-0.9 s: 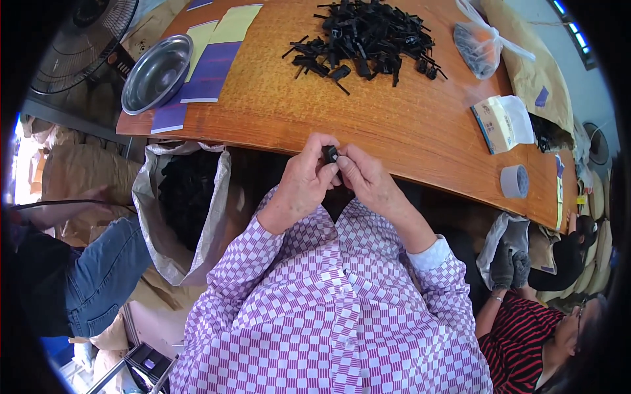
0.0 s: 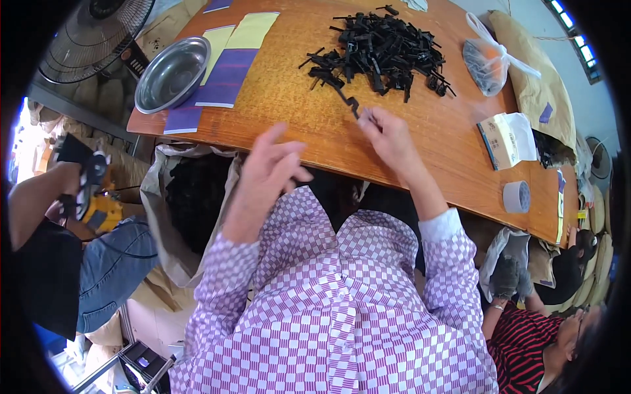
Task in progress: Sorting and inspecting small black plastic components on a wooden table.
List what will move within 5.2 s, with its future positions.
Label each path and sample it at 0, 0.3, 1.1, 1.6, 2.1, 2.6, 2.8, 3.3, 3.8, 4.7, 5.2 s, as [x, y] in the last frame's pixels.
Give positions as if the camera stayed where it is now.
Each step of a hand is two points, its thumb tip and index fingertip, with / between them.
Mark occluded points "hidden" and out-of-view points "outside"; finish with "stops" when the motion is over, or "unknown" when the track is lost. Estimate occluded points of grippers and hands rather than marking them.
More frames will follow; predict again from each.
small black plastic component: [352, 104] [376, 152] [376, 168] [351, 153] [373, 170] [380, 173] [373, 171] [308, 148] [301, 173] hidden hidden
small black plastic component: [328, 78] [328, 78] [328, 78] [328, 78] [328, 78] [328, 78] [328, 78] [328, 78] [342, 83] [388, 193] [364, 178]
left hand: [279, 154]/[269, 129] [356, 148]/[366, 140] [368, 177]/[376, 155] [349, 161]/[351, 141] [360, 169]/[364, 149] [370, 186]/[378, 160] [364, 182]/[372, 161] [317, 155]/[312, 140] [302, 150]/[311, 158] [371, 176]/[388, 175] [371, 189]/[368, 169]
right hand: [363, 121]/[369, 121] [372, 179]/[372, 171] [375, 171]/[366, 160] [361, 161]/[352, 153] [383, 163]/[376, 160] [380, 180]/[373, 185] [374, 178]/[367, 182] [324, 149]/[323, 150] [352, 87]/[359, 78] [390, 194]/[383, 174] [373, 185]/[368, 184]

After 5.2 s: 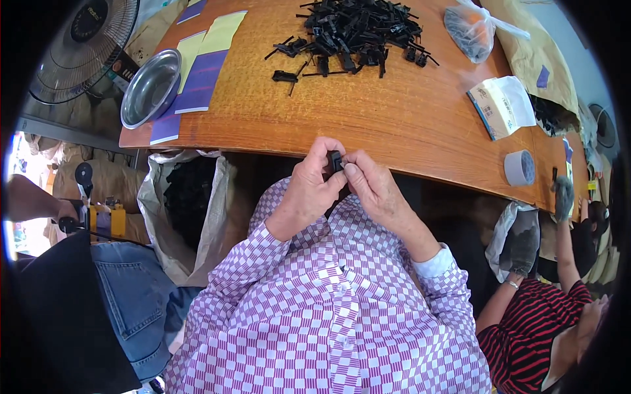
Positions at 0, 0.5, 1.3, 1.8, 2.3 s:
small black plastic component: [335, 162] [324, 153] [365, 168] [362, 165] [331, 149]
left hand: [349, 172]/[343, 153] [329, 160]/[325, 142] [361, 168]/[371, 149] [364, 177]/[370, 150] [333, 161]/[336, 132]
right hand: [349, 168]/[345, 167] [332, 157]/[332, 162] [372, 158]/[360, 153] [366, 160]/[354, 156] [346, 152]/[328, 146]

